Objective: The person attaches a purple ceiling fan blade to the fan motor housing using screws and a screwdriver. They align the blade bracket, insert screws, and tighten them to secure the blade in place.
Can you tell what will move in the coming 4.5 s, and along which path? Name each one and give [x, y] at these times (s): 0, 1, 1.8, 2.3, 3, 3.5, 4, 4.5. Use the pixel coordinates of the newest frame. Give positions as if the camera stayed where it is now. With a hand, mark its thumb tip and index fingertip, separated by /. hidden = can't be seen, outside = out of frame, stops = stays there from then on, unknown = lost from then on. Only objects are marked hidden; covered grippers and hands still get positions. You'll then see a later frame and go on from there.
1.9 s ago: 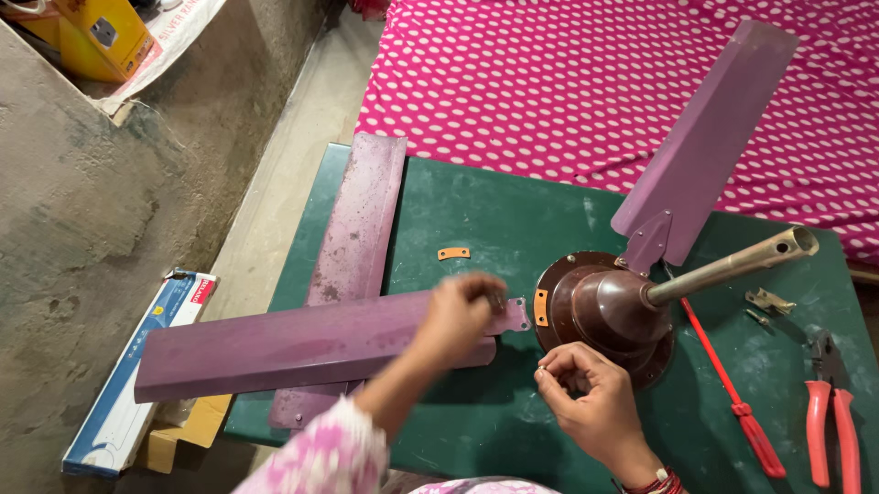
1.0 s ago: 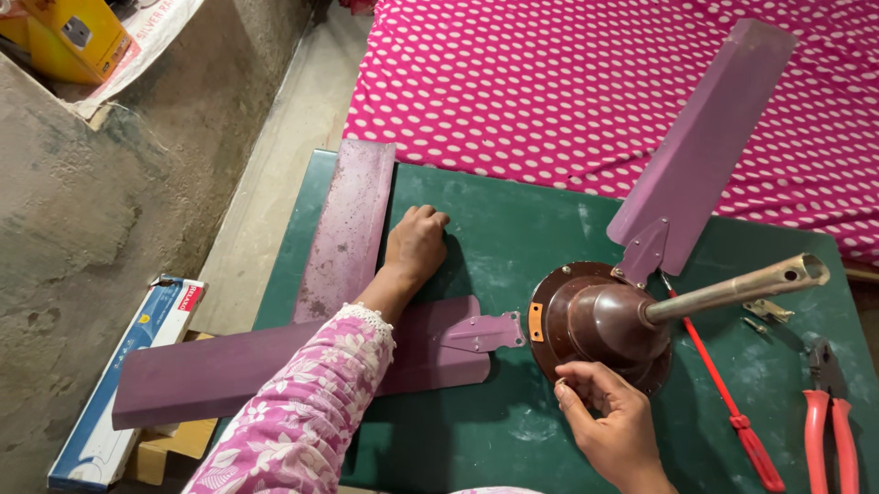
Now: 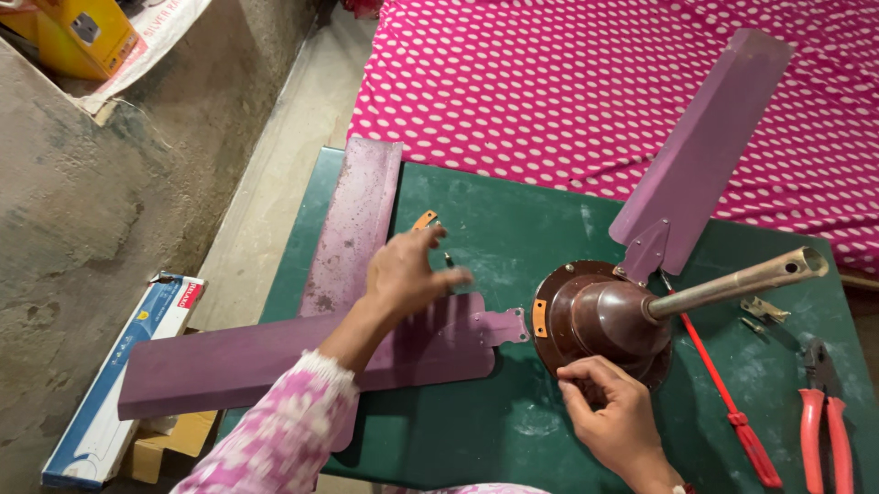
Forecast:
left hand: [466, 279]/[440, 236] [517, 373]/[509, 301] [550, 357]/[540, 312] [550, 354]/[540, 313] [550, 353]/[541, 313] [551, 356]/[539, 310] [508, 377]/[479, 291] [442, 398]/[446, 285]
right hand: [565, 382]/[564, 373] [565, 396]/[567, 386] [581, 402]/[582, 390] [583, 403]/[583, 391] [583, 400]/[584, 391] [586, 399]/[585, 389] [606, 387]/[599, 372] [598, 379]/[590, 363]

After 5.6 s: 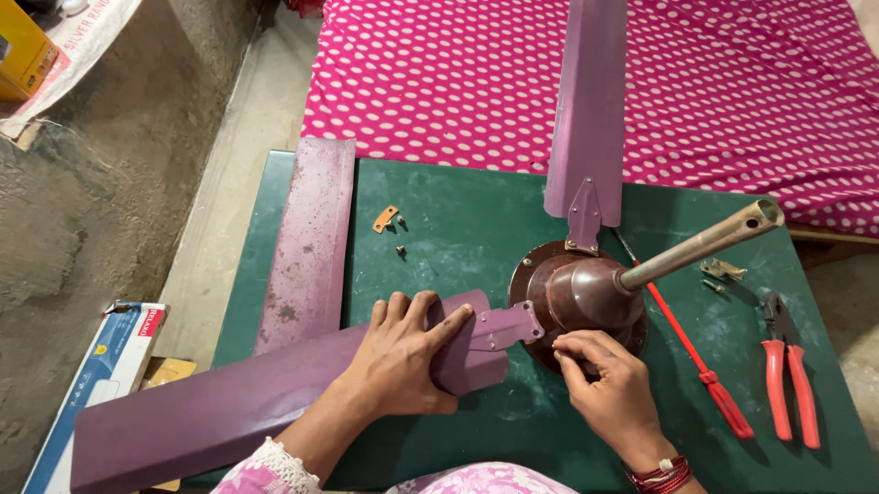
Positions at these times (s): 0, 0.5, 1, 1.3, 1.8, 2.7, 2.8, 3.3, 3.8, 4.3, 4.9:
purple fan blade with bracket: [295, 395] [291, 411] stops
right hand: [561, 353]/[559, 342] [561, 354]/[559, 342] [560, 353]/[558, 341] [559, 352]/[558, 340] [559, 352]/[558, 340] [542, 339]/[542, 310] [536, 335]/[534, 308] [536, 337]/[523, 300] [544, 352]/[549, 314] [531, 338]/[527, 291] [536, 339]/[533, 292]

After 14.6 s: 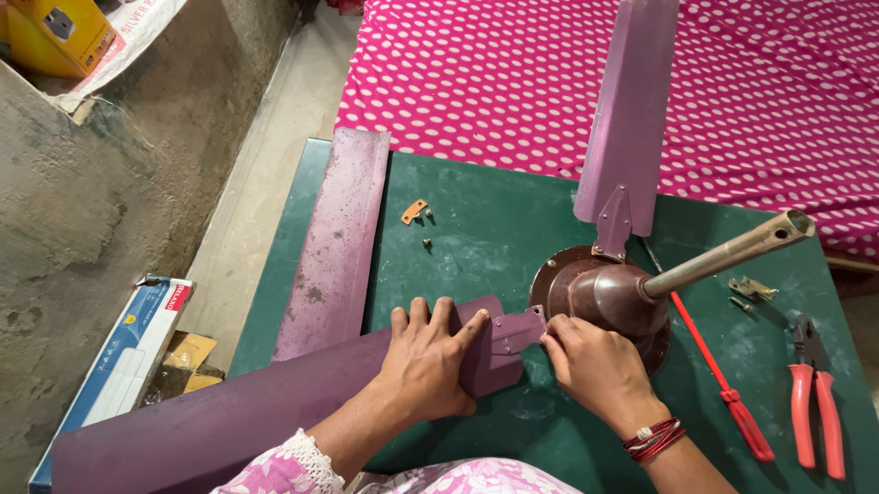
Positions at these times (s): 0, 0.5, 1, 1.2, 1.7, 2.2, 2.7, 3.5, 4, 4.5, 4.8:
purple fan blade with bracket: [294, 398] [295, 396] [296, 395] [297, 395] [296, 393] [295, 393] [298, 394] [319, 421] [306, 401] [302, 380] [301, 381]
left hand: [462, 412]/[481, 312] [461, 412]/[483, 313] [461, 412]/[483, 313] [461, 412]/[483, 313] [461, 410]/[484, 311] [460, 411]/[482, 312] [460, 410]/[482, 311] [471, 430]/[475, 317] [449, 418]/[450, 315] [437, 404]/[451, 307] [458, 418]/[451, 307]
right hand: [545, 339]/[556, 335] [545, 339]/[552, 335] [548, 343]/[551, 334] [545, 339]/[556, 336] [544, 337]/[560, 338] [547, 339]/[551, 333] [546, 340]/[551, 334] [547, 347]/[545, 331] [517, 423]/[518, 399] [471, 434]/[479, 368] [453, 410]/[451, 353]

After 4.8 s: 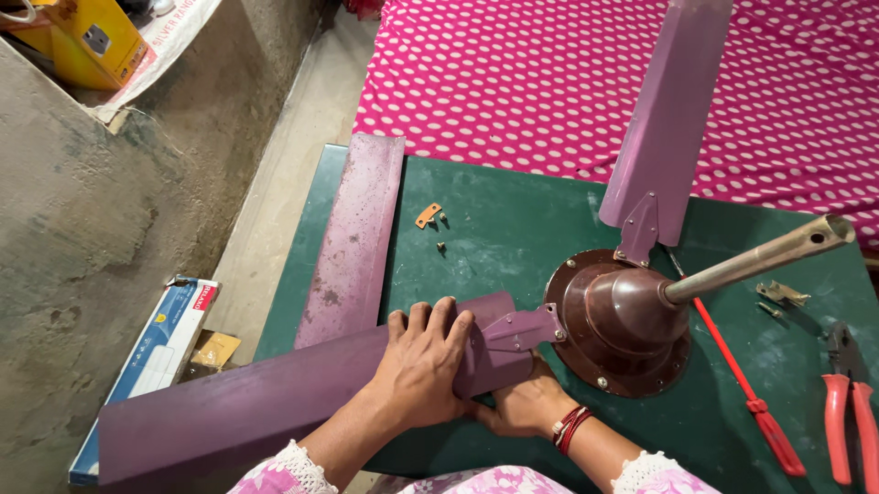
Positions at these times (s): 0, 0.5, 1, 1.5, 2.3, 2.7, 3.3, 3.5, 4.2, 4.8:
purple fan blade with bracket: [319, 383] [328, 386] [332, 382] [332, 386] [331, 385] [337, 393] [335, 392] [335, 390] [323, 375] [325, 374]
left hand: [474, 421]/[466, 310] [449, 408]/[464, 314] [467, 415]/[461, 304] [445, 266]/[435, 250] [526, 335]/[517, 331] [546, 318]/[547, 304] [524, 380]/[513, 290] [495, 418]/[492, 294] [476, 392]/[487, 300] [473, 393]/[489, 301]
right hand: [469, 412]/[467, 356] [522, 433]/[511, 404] [532, 349]/[510, 308] [538, 358]/[511, 313] [558, 340]/[564, 321] [568, 356]/[571, 329] [570, 353]/[573, 340] [575, 369]/[576, 352] [573, 374]/[571, 358] [583, 357]/[585, 342]

